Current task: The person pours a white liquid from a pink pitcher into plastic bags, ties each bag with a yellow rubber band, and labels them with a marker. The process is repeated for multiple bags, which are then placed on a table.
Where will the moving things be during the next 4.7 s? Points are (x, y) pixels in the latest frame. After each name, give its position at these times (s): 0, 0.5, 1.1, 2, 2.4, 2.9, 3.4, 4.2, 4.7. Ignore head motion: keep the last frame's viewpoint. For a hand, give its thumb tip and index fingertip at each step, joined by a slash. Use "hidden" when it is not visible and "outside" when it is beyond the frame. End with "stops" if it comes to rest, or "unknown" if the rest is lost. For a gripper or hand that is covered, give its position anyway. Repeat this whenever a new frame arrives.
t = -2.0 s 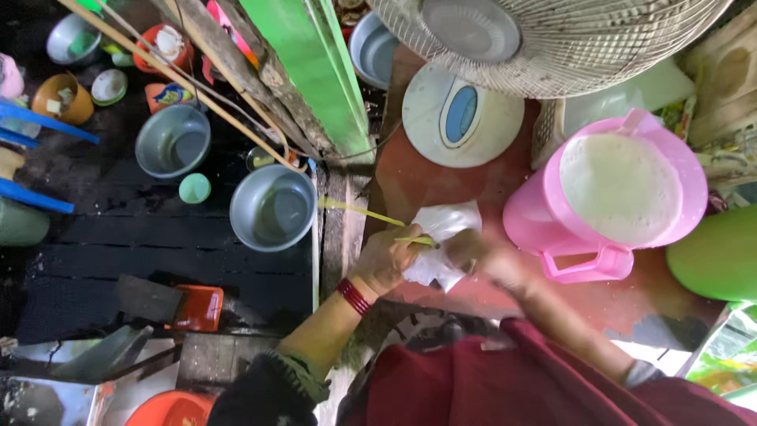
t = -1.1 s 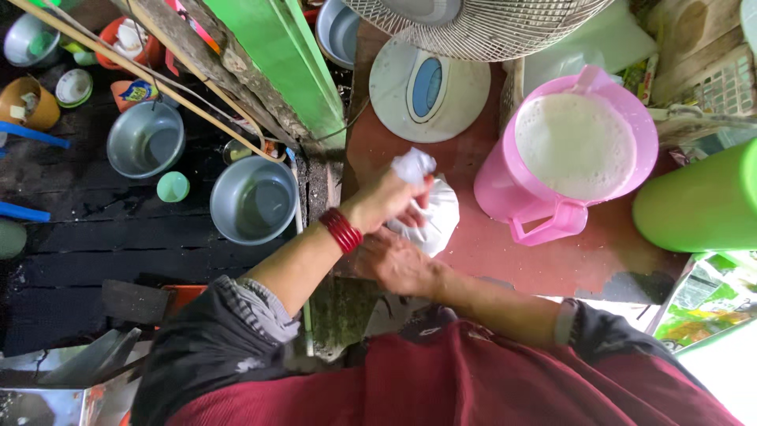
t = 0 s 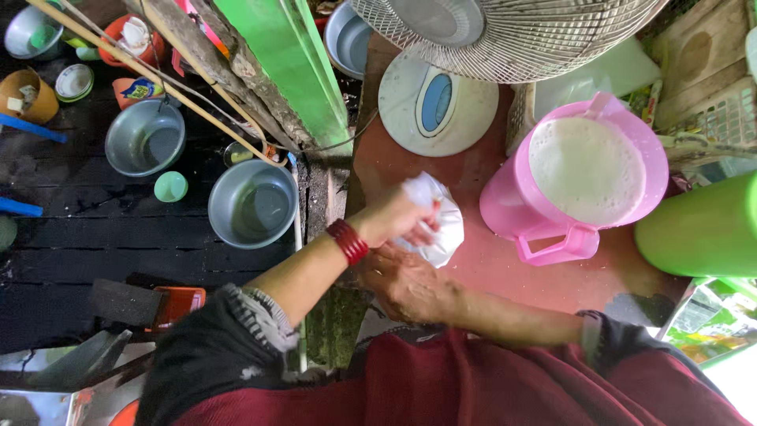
plastic bag of white liquid: (433, 225) (433, 246) (432, 219) (424, 234) (426, 235) (430, 233) (426, 231) (434, 234) (434, 229)
yellow tie band: (395, 178) (390, 185) (377, 274) (422, 245) (436, 190) (432, 172) (415, 165) (450, 191) (444, 209)
left hand: (429, 207)/(432, 212) (423, 244)/(430, 242) (427, 210)/(433, 208) (403, 229)/(417, 221) (414, 210)/(421, 198) (428, 203)/(433, 192) (425, 198)/(424, 185) (435, 205)/(429, 193) (439, 215)/(433, 199)
right hand: (389, 294)/(364, 285) (412, 206)/(405, 197) (395, 282)/(394, 271) (437, 214)/(432, 211) (469, 196)/(435, 205) (450, 162)/(439, 158) (439, 206)/(451, 190) (444, 197)/(439, 194) (456, 222)/(446, 211)

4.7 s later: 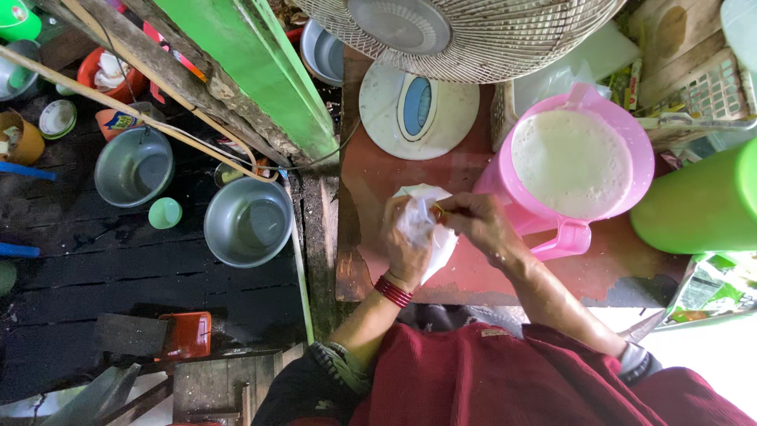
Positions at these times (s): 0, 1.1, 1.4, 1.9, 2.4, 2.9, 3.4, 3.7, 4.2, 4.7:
plastic bag of white liquid: (427, 231) (435, 239) (439, 250) (438, 250) (434, 249) (429, 248) (434, 244) (425, 235) (415, 215) (408, 203)
yellow tie band: (435, 209) (406, 187) (430, 207) (428, 208) (414, 198) (411, 227) (425, 232) (395, 195) (432, 172) (427, 166)
left hand: (430, 217)/(422, 201) (416, 195)/(422, 196) (428, 218)/(441, 221) (430, 222)/(428, 230) (426, 207)/(429, 210) (420, 224)/(429, 231) (410, 211)/(416, 214) (400, 197)/(401, 195) (412, 191)/(393, 153) (486, 159)/(482, 141)
right hand: (449, 221)/(437, 211) (462, 242)/(454, 239) (453, 234)/(449, 242) (441, 251)/(446, 255) (445, 197)/(440, 204) (431, 242)/(429, 222) (476, 269)/(456, 262) (467, 287)/(453, 272) (531, 302)/(542, 273) (572, 308)/(586, 247)

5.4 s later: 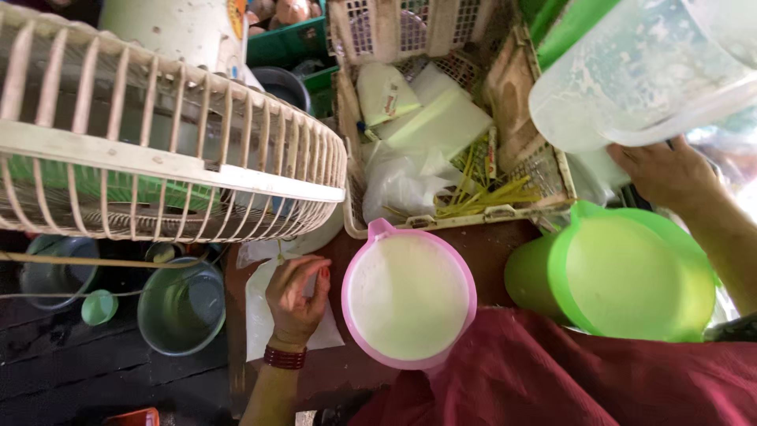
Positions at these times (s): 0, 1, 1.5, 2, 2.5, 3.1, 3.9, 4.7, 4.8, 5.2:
clear plastic bag: hidden hidden (306, 356) (312, 286) (263, 405) (277, 356) (304, 365) outside outside (265, 391)
clear plastic bag: hidden hidden (191, 365) outside stops
left hand: (324, 269)/(324, 260) (258, 381)/(275, 351) outside/(245, 407) (264, 387)/(256, 362) (195, 409)/(242, 364) (225, 420)/(222, 382) outside/(175, 407) (284, 423)/(266, 425) outside (277, 411)/(272, 378)

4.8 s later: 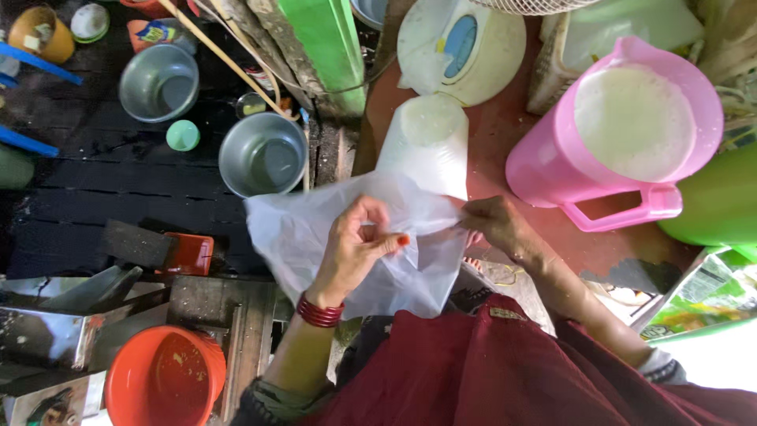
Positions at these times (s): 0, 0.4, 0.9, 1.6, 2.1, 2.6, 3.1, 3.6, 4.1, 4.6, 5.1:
pink pitcher: (615, 136) (615, 136) (621, 140) (638, 212) (670, 224) (727, 186) (742, 152) outside outside outside outside
clear plastic bag: (355, 243) (389, 218) (395, 179) (438, 146) (481, 191) (505, 211) (544, 200) (573, 185) (539, 179) (542, 185) (543, 186)
left hand: (409, 242)/(397, 231) (404, 234)/(412, 202) (425, 181)/(435, 134) (516, 209)/(548, 78) (547, 237)/(594, 111) (587, 198)/(609, 58) (606, 175)/(617, 29) (621, 146)/outside (578, 155)/(584, 14) (576, 156)/(584, 29) (559, 157)/(580, 38)
right hand: (456, 220)/(449, 225) (502, 235)/(498, 235) (618, 204)/(628, 206) (719, 271)/(718, 275) outside outside outside outside outside outside outside

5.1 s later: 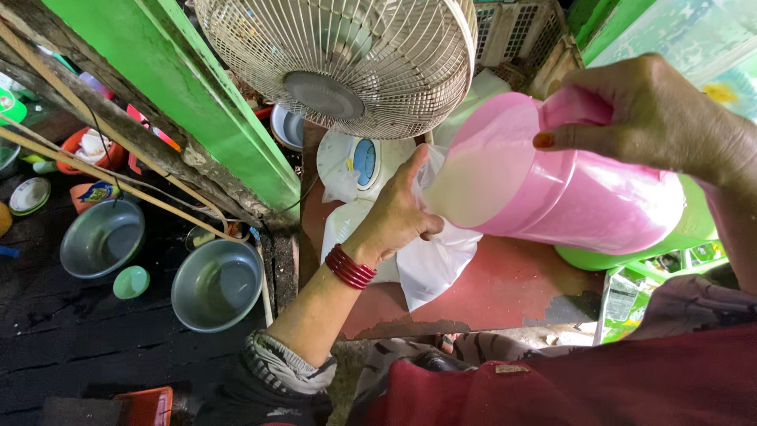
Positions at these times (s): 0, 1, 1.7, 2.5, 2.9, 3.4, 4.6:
pink pitcher: (554, 180) (571, 182) (585, 173) (591, 92) (547, 115) (618, 165) outside
clear plastic bag: (434, 251) (440, 259) (449, 263) (447, 264) (431, 308) (426, 259) (438, 228)
left hand: (434, 227)/(422, 147) (435, 230)/(431, 150) (434, 228)/(431, 154) (433, 216)/(435, 171) (419, 195)/(424, 165) (399, 231)/(399, 167) (391, 233)/(386, 171)
right hand: (547, 147)/(552, 115) (511, 153)/(531, 122) (476, 169)/(489, 123) (478, 224)/(478, 189) (454, 268)/(469, 268) (481, 223)/(499, 214) outside

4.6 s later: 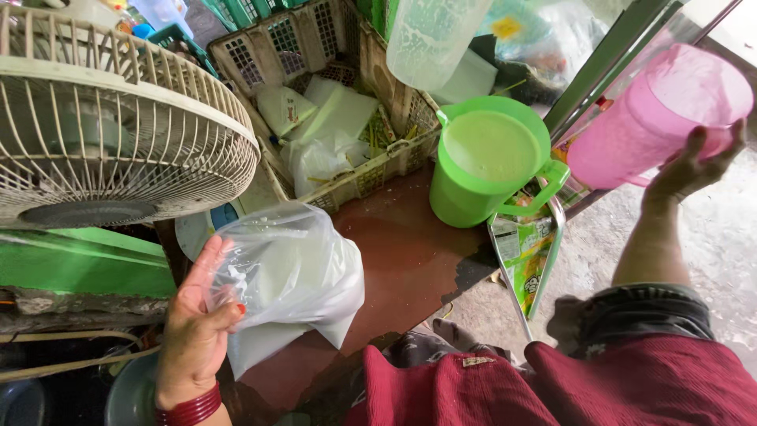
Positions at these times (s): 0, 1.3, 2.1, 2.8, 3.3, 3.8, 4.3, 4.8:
pink pitcher: (660, 121) (567, 145) (567, 145) hidden hidden hidden hidden hidden
clear plastic bag: (296, 272) (297, 264) (291, 268) (308, 267) (302, 268) (315, 289) (308, 262) (306, 267)
left hand: (242, 307)/(218, 242) (249, 293)/(228, 228) (234, 293)/(202, 242) (262, 248)/(265, 245) (277, 272)/(233, 236) (312, 265)/(306, 250) (303, 265)/(310, 252) (301, 262)/(306, 248)
right hand: (708, 110)/outside (452, 196)/(428, 156) (331, 223)/(347, 219) (337, 240)/(310, 162) (307, 231)/(314, 225) (280, 274)/(260, 244) (362, 125)/(366, 126) (336, 76)/(333, 66)

